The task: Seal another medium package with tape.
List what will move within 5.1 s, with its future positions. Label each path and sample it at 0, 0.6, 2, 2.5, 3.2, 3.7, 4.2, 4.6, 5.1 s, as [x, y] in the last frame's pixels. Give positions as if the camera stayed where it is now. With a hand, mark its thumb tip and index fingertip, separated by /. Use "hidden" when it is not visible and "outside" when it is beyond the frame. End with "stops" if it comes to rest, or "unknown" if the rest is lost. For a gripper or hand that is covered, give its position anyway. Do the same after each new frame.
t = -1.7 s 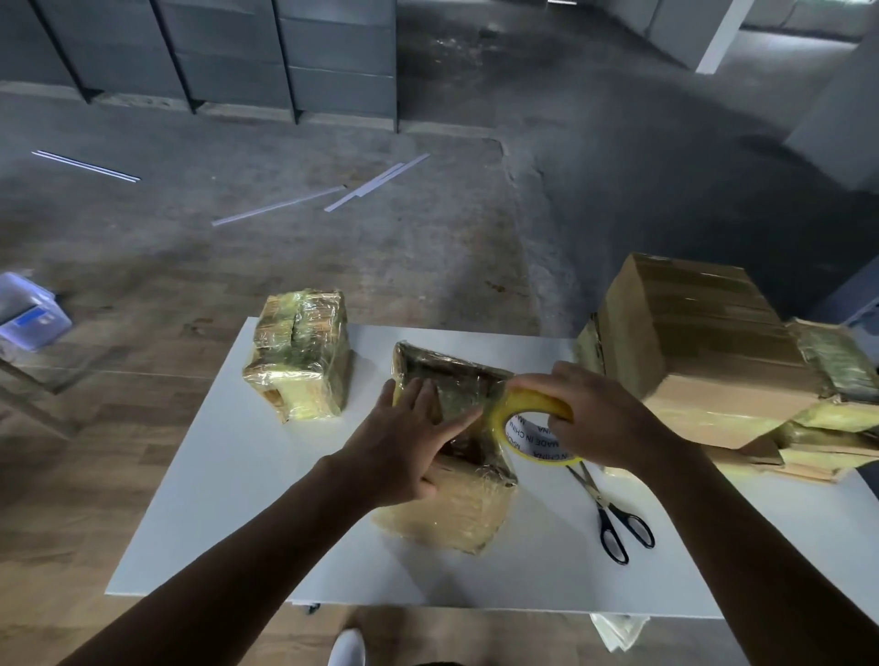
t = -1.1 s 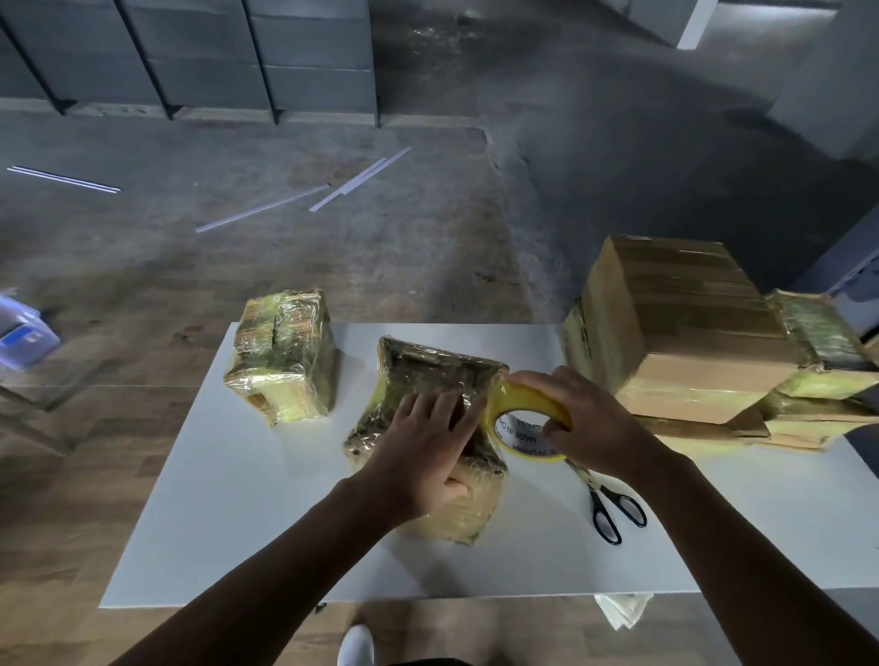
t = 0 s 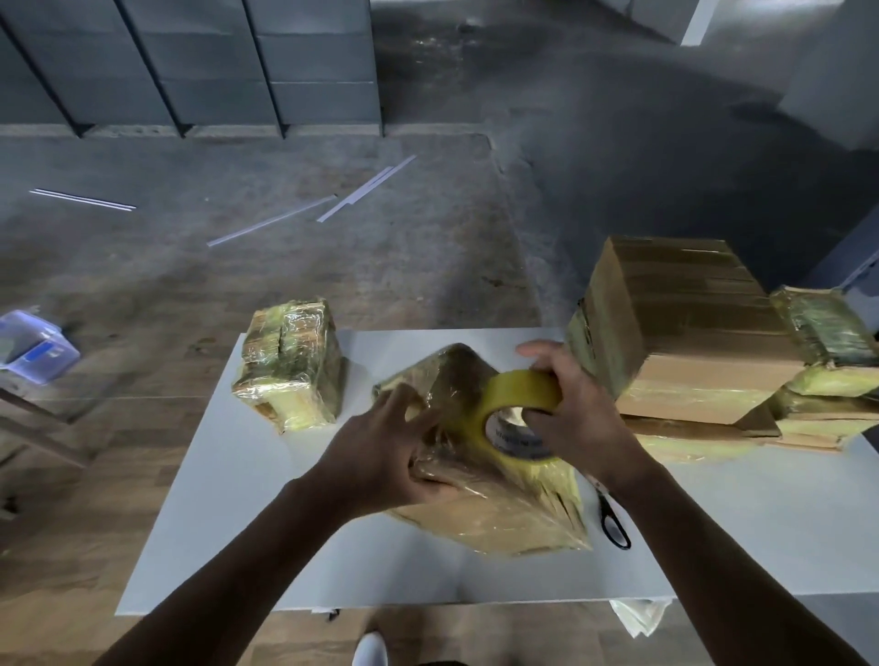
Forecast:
medium taped cardboard package: [474, 460] [445, 474] [441, 474] [441, 471] [440, 468] [442, 465] [434, 458] [413, 436] [446, 426]
yellow tape roll: [519, 416] [391, 433] [508, 475] [512, 468] [560, 499] [552, 498] [570, 469] [564, 455] [532, 421]
left hand: [455, 499]/[455, 415] [366, 504]/[373, 436] [396, 480]/[406, 432] [449, 495]/[455, 444] [463, 493]/[475, 441] [500, 509]/[505, 475] [470, 556]/[497, 483] [425, 470]/[443, 412] [418, 466]/[402, 402]
right hand: [522, 413]/[511, 355] [402, 457]/[390, 392] [501, 484]/[480, 437] [508, 489]/[491, 427] [543, 496]/[524, 456] [542, 501]/[530, 462] [567, 489]/[576, 425] [549, 468]/[536, 414] [525, 428]/[502, 361]

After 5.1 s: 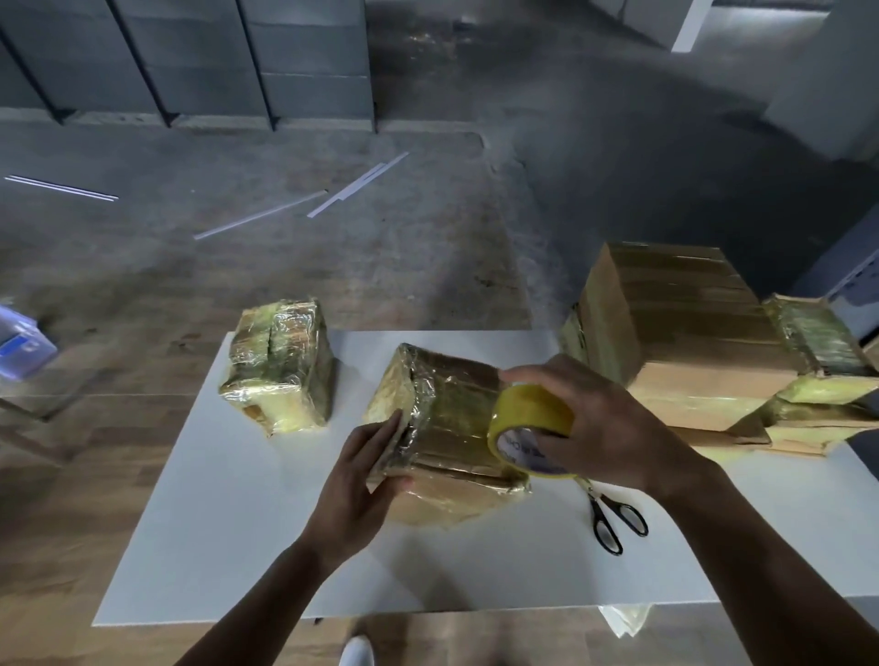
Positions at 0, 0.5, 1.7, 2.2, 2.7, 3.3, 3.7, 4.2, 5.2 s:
medium taped cardboard package: [442, 434] [412, 433] [406, 427] [401, 428] [425, 468] [400, 467] [394, 475] [402, 468] [407, 467]
yellow tape roll: [532, 431] [461, 421] [496, 451] [496, 445] [442, 411] [439, 450] [416, 443] [446, 460] [495, 459]
left hand: [413, 475]/[398, 409] [387, 498]/[397, 398] [414, 445]/[433, 384] [427, 444]/[462, 394] [386, 487]/[386, 403] [330, 502]/[336, 429] [333, 475]/[339, 416] [363, 473]/[374, 419] [396, 483]/[402, 425]
right hand: [524, 438]/[502, 370] [457, 431]/[441, 372] [484, 454]/[467, 415] [497, 459]/[479, 405] [440, 423]/[441, 361] [455, 452]/[418, 408] [431, 449]/[406, 402] [439, 449]/[415, 418] [502, 447]/[464, 405]

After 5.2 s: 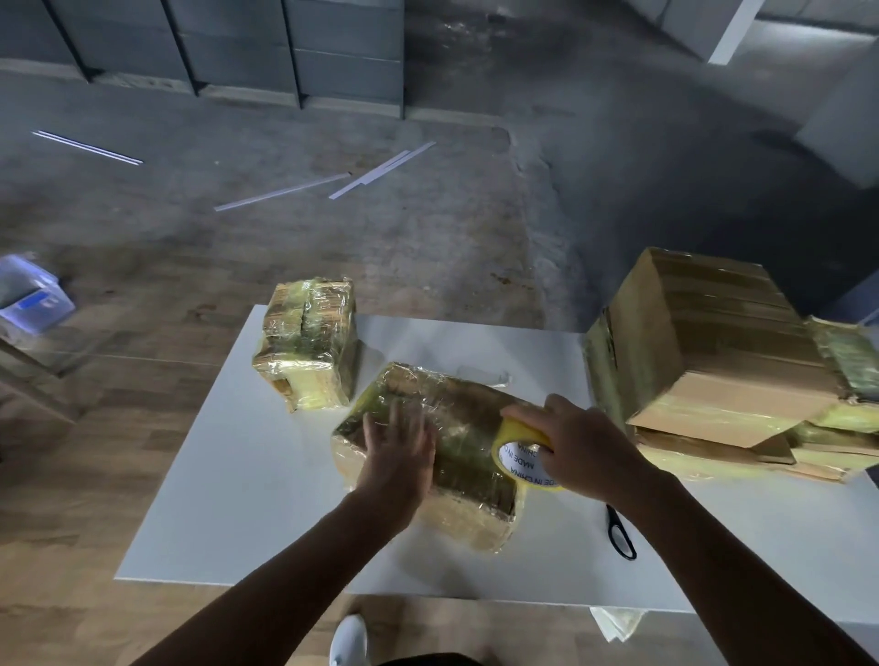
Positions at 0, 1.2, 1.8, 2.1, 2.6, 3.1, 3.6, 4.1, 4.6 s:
medium taped cardboard package: [437, 453] [441, 446] [443, 449] [442, 447] [441, 446] [414, 475] [417, 444] stops
yellow tape roll: [529, 453] [559, 482] [594, 547] [557, 534] [546, 520] [541, 511] [538, 511] [561, 520] [556, 521]
left hand: [425, 467]/[434, 411] [495, 498]/[524, 447] [492, 495]/[534, 450] [502, 500]/[544, 459] [493, 489]/[534, 462] [468, 461]/[476, 425] [478, 432]/[491, 365] [476, 429]/[486, 380] [549, 542]/[543, 523]
right hand: [537, 442]/[501, 397] [564, 485]/[537, 443] [579, 532]/[568, 489] [548, 524]/[533, 480] [558, 529]/[541, 476] [565, 493]/[547, 469] [559, 490]/[544, 472] [583, 494]/[543, 474] [563, 491]/[543, 476]

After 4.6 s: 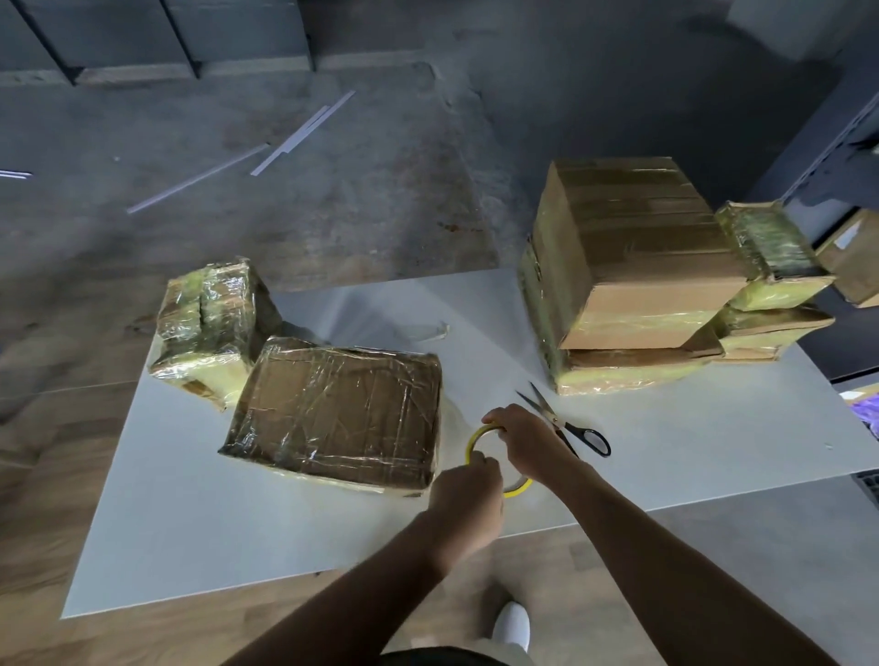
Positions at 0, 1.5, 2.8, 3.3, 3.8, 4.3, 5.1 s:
yellow tape roll: [499, 460] [501, 461] [493, 467] [492, 470] [512, 478] [508, 466] [492, 467]
black-handled scissors: [562, 424] [532, 430] [465, 432] [479, 427] [519, 413] [539, 432] [523, 444]
left hand: [491, 482]/[484, 465] [464, 551]/[481, 525] [466, 559]/[474, 529] [467, 566]/[473, 534] [484, 554]/[499, 532] [476, 506]/[497, 480] [415, 407]/[410, 382]
right hand: [504, 430]/[485, 419] [555, 452]/[554, 444] [481, 433]/[504, 417] [499, 434]/[513, 424] [540, 424]/[559, 420] [554, 451]/[559, 441] [434, 368]/[429, 366]

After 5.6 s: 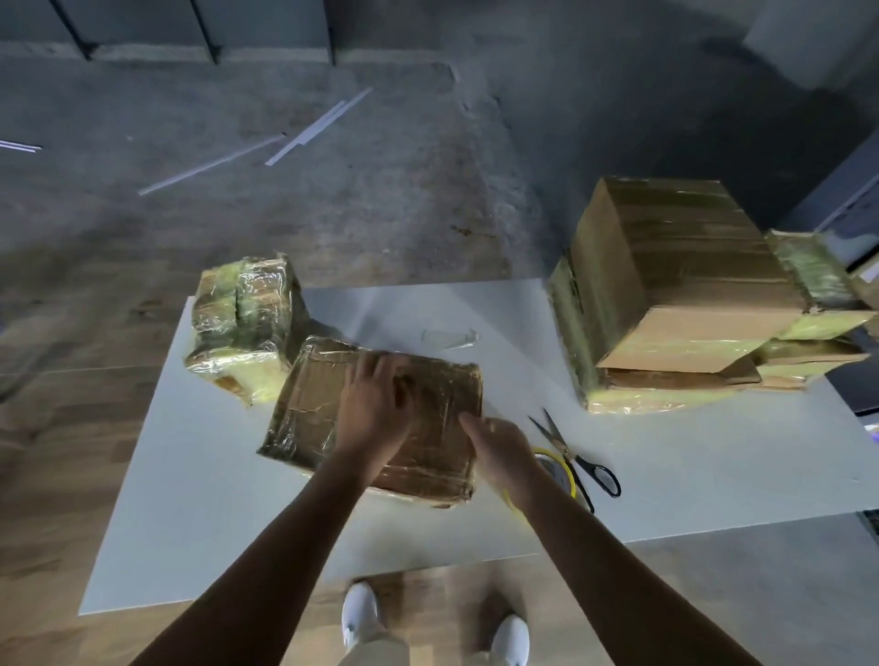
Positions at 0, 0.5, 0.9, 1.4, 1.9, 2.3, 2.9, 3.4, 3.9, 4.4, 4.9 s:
medium taped cardboard package: [378, 420] [386, 425] [386, 394] [387, 406] [397, 408] [411, 393] [449, 383] [416, 391] [413, 375] [395, 366] [379, 387]
left hand: [399, 382]/[405, 362] [339, 364]/[314, 346] [342, 395]/[311, 367] [387, 423]/[390, 390] [328, 409]/[307, 388] [367, 394]/[347, 381] [411, 397]/[386, 341] [414, 417]/[366, 345] [415, 414]/[397, 349] [397, 381]/[387, 321] [431, 387]/[427, 344]
right hand: [463, 409]/[472, 426] [465, 391]/[470, 405] [436, 399]/[474, 378] [398, 423]/[400, 389] [464, 411]/[466, 387] [458, 386]/[476, 378] [450, 331]/[465, 366] [480, 353]/[459, 350] [517, 354]/[493, 345] [442, 355]/[458, 296] [418, 342]/[438, 291]

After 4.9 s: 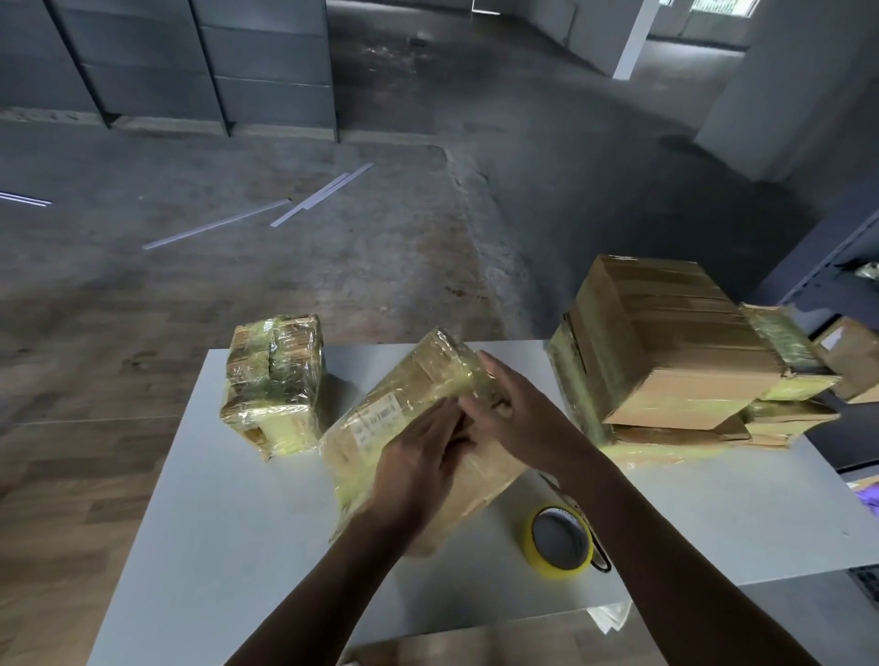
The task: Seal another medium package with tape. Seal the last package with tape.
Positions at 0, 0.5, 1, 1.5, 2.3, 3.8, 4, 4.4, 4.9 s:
medium taped cardboard package: [423, 437] [414, 453] [420, 450] [435, 436] [432, 422] [527, 364] [542, 354] [552, 359] [561, 359]
left hand: [468, 438]/[464, 398] [404, 532]/[373, 461] [411, 483]/[386, 435] [439, 459]/[424, 397] [434, 443]/[415, 411] [477, 367]/[477, 377] [494, 361]/[490, 366] [490, 366]/[500, 375] [441, 370]/[452, 370]
right hand: [459, 396]/[472, 351] [493, 434]/[495, 416] [460, 428]/[450, 417] [458, 459]/[456, 395] [472, 468]/[486, 411] [556, 375]/[555, 344] [564, 383]/[568, 353] [553, 387]/[550, 366] [461, 382]/[458, 383]

